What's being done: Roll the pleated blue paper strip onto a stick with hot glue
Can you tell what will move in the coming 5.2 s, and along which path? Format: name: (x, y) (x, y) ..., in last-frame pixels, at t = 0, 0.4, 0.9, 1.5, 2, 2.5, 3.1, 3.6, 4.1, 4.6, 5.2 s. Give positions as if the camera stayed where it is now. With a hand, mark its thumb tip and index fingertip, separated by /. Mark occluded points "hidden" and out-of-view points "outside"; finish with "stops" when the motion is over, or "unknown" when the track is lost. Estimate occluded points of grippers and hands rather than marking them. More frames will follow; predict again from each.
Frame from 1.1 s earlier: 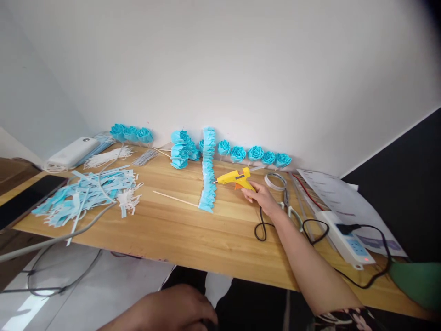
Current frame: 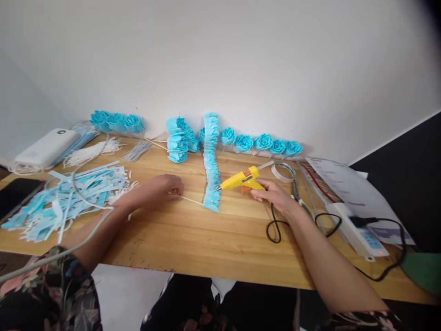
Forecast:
yellow hot glue gun: (243, 179) (241, 175) (241, 176) (240, 178) (243, 175) (242, 171) (245, 168) (241, 179) (238, 183) (237, 183) (245, 176)
left hand: (181, 195)/(178, 197) (181, 191)/(181, 195) (179, 190)/(181, 194) (181, 192)/(180, 196) (182, 195)/(182, 195) (182, 192)/(181, 193) (187, 187)/(186, 189) (182, 190)/(183, 192) stops
right hand: (250, 192)/(246, 191) (247, 188)/(245, 188) (247, 189)/(244, 188) (247, 190)/(243, 188) (248, 187)/(245, 186) (249, 185)/(247, 186) (251, 182)/(249, 184) (248, 192)/(244, 189) (245, 195)/(240, 189) (245, 195)/(240, 189) (251, 190)/(245, 188)

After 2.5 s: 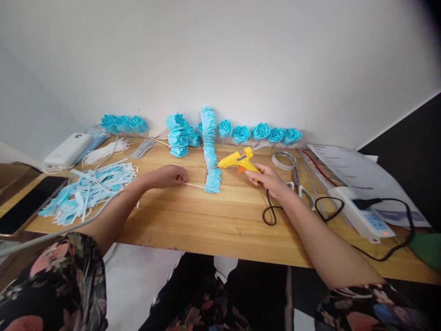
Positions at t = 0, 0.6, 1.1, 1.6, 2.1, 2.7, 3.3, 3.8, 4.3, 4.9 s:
yellow hot glue gun: (238, 159) (241, 156) (238, 167) (236, 171) (235, 172) (241, 164) (242, 162) (240, 164) (241, 162) (236, 166)
right hand: (245, 172)/(245, 173) (247, 169)/(247, 172) (245, 178)/(242, 177) (242, 181)/(238, 177) (243, 182)/(239, 177) (247, 177)/(243, 176) (247, 174)/(244, 174) (246, 176)/(244, 175) (249, 174)/(246, 173) (244, 176)/(241, 174)

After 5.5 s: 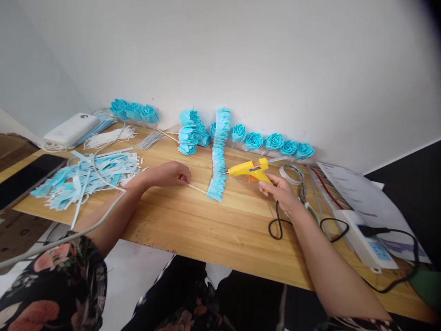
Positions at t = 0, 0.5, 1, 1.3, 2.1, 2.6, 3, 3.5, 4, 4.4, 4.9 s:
yellow hot glue gun: (252, 169) (254, 166) (247, 169) (252, 165) (248, 164) (247, 164) (244, 166) (255, 157) (248, 161) (247, 163) (245, 165)
thin wooden stick: (187, 184) (186, 183) (187, 184) (187, 184) (187, 184) (187, 183) (187, 183) (191, 175) (191, 180) (190, 183) (190, 184)
left hand: (185, 183)/(187, 185) (186, 182)/(188, 185) (186, 183)/(188, 186) (186, 183)/(188, 186) (186, 182)/(188, 186) (186, 183)/(188, 185) (186, 183)/(188, 185) (190, 174)/(190, 177) (186, 177)/(190, 181) (186, 181)/(190, 185) (187, 182)/(190, 186)
right hand: (258, 182)/(254, 182) (260, 180)/(255, 179) (254, 182)/(252, 182) (259, 178)/(256, 179) (258, 178)/(253, 178) (256, 177)/(252, 177) (254, 179)/(251, 181) (264, 173)/(260, 174) (257, 175)/(253, 177) stops

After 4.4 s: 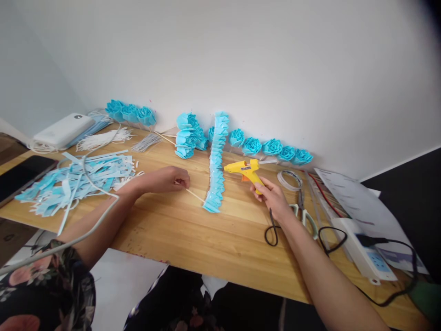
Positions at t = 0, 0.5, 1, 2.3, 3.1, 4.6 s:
yellow hot glue gun: (245, 168) (243, 170) (242, 171) (240, 169) (251, 168) (240, 184)
right hand: (254, 183)/(251, 185) (253, 184)/(248, 185) (252, 185)/(249, 184) (250, 183)/(245, 183) (259, 186)/(257, 183) (254, 192)/(246, 188)

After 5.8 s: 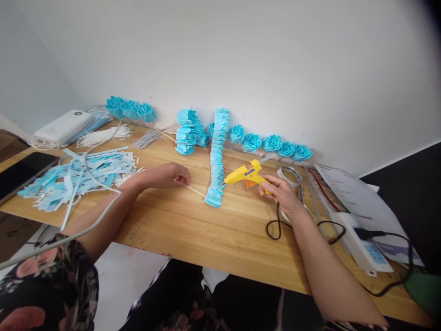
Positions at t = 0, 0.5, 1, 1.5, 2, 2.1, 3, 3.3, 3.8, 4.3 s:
yellow hot glue gun: (247, 174) (243, 176) (244, 174) (245, 172) (244, 172) (247, 170) (249, 166) (251, 166) stops
right hand: (261, 182)/(253, 181) (257, 184)/(250, 180) (257, 182)/(250, 180) (257, 180)/(251, 180) (257, 180)/(252, 179) (259, 179)/(253, 177) (262, 176)/(256, 177) (263, 175)/(258, 178) stops

